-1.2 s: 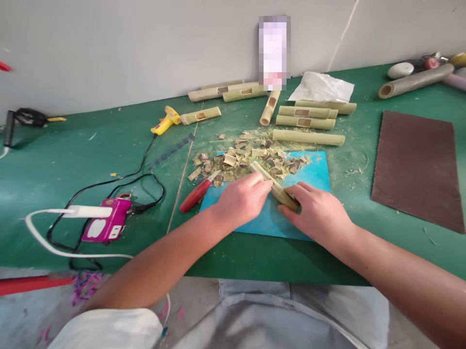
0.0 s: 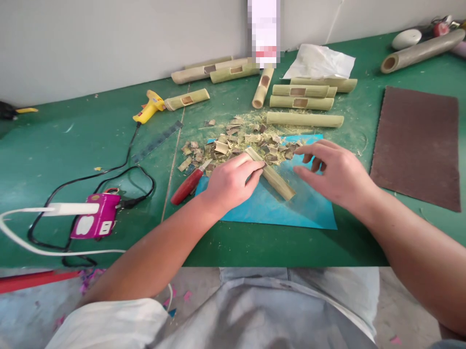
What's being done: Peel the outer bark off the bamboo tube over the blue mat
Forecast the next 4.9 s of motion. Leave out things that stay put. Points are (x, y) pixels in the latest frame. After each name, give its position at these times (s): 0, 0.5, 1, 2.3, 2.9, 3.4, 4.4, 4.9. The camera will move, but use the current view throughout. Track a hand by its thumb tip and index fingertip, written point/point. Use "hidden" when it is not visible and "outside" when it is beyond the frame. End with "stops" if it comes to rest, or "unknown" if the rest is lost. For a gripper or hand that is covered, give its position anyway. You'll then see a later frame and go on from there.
green bamboo tube with a rectangular notch: (270, 174) (270, 174) (270, 174) (278, 166) (289, 129) (286, 175) (280, 177) (275, 178)
small dark scraper blade: (258, 170) (252, 163) (243, 158) hidden (233, 154) hidden hidden hidden
left hand: (260, 170)/(264, 167) (254, 164)/(257, 161) (246, 157)/(251, 154) (224, 156)/(230, 150) (230, 156)/(236, 151) (237, 156)/(243, 151) (245, 160)/(251, 156) (249, 163)/(255, 159)
right hand: (298, 168)/(295, 156) (292, 176)/(286, 163) (297, 168)/(289, 155) (251, 145)/(249, 135) (309, 102)/(307, 88) (324, 173)/(326, 160) (307, 187)/(307, 178) (288, 189)/(292, 174)

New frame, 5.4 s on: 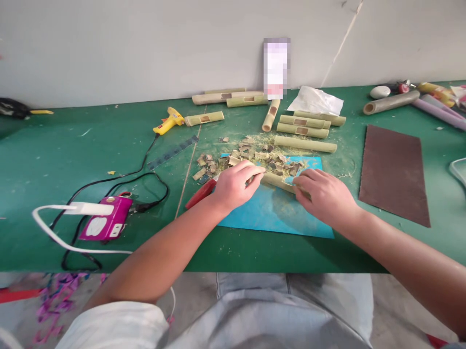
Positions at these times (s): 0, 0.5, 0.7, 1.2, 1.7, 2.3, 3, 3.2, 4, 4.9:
left hand: (260, 174)/(264, 172) (261, 175)/(264, 173) (260, 175)/(264, 173) (260, 171)/(264, 169) (263, 174)/(267, 172) (271, 181)/(272, 179) (270, 182)/(272, 178) (269, 182)/(273, 178) (269, 182)/(270, 181) (271, 187)/(273, 184)
right hand: (297, 187)/(294, 186) (295, 191)/(291, 183) (294, 190)/(290, 187) (290, 193)/(287, 186) (288, 196)/(285, 189) (286, 198)/(285, 192) (287, 198)/(285, 196) (286, 197)/(285, 196) (285, 200)/(284, 195) (285, 201)/(284, 195)

